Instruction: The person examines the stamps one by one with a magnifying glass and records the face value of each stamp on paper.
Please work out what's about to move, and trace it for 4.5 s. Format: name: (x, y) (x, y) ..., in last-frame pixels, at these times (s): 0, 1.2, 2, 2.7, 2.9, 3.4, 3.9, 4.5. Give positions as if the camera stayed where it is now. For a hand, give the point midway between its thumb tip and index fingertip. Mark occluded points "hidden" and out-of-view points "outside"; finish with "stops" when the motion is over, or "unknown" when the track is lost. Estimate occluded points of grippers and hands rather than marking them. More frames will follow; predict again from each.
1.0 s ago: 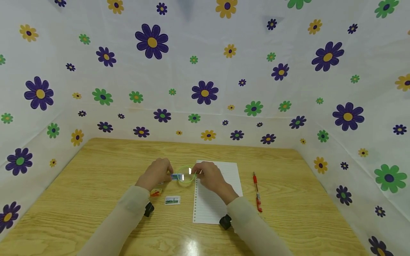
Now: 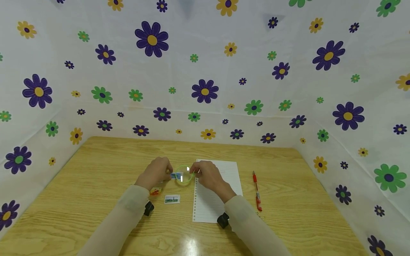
green magnifying glass: (185, 176) (185, 176) (185, 177) (202, 169) (213, 167) (240, 166) (256, 167) (268, 171)
left hand: (174, 174) (174, 174) (174, 174) (175, 174) (175, 173) (184, 172) (198, 188) (200, 197)
right hand: (195, 173) (195, 173) (195, 173) (210, 169) (221, 167) (247, 167) (263, 170) (274, 174)

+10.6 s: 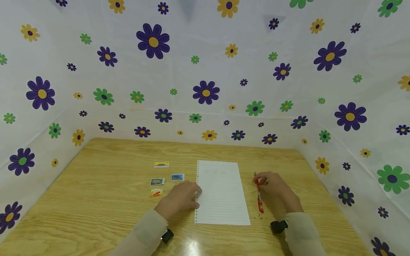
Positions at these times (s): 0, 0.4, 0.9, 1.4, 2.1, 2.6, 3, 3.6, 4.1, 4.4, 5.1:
red pen: (259, 193) (260, 195) (258, 195) (257, 197) (255, 199) (254, 189) (258, 180) (255, 162) (238, 165) (227, 164) (222, 165)
right hand: (256, 183) (257, 184) (256, 185) (258, 186) (257, 185) (255, 178) (253, 174) (244, 170) (226, 171) (214, 169) (209, 172)

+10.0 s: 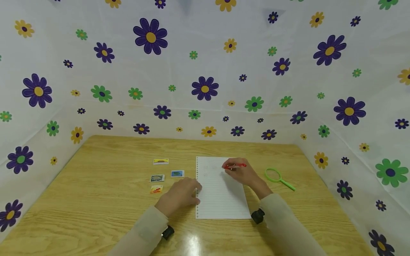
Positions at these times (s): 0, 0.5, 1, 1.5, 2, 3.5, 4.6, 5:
red pen: (235, 166) (238, 173) (245, 178) (251, 182) (253, 184) stops
right hand: (225, 168) (232, 167) (240, 169) (246, 170) (249, 172) stops

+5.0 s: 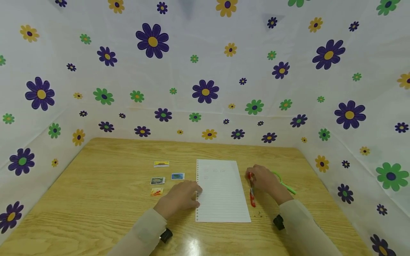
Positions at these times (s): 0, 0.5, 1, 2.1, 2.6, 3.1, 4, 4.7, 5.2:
green magnifying glass: (279, 179) (279, 179) hidden (274, 179) (274, 178) (256, 165) (216, 158) (187, 159) (175, 161)
left hand: (202, 197) (200, 191) (178, 167) (159, 162) stops
right hand: (250, 177) (249, 177) (263, 174) (282, 180) (281, 180) (264, 167) (225, 159) (198, 158) (186, 160)

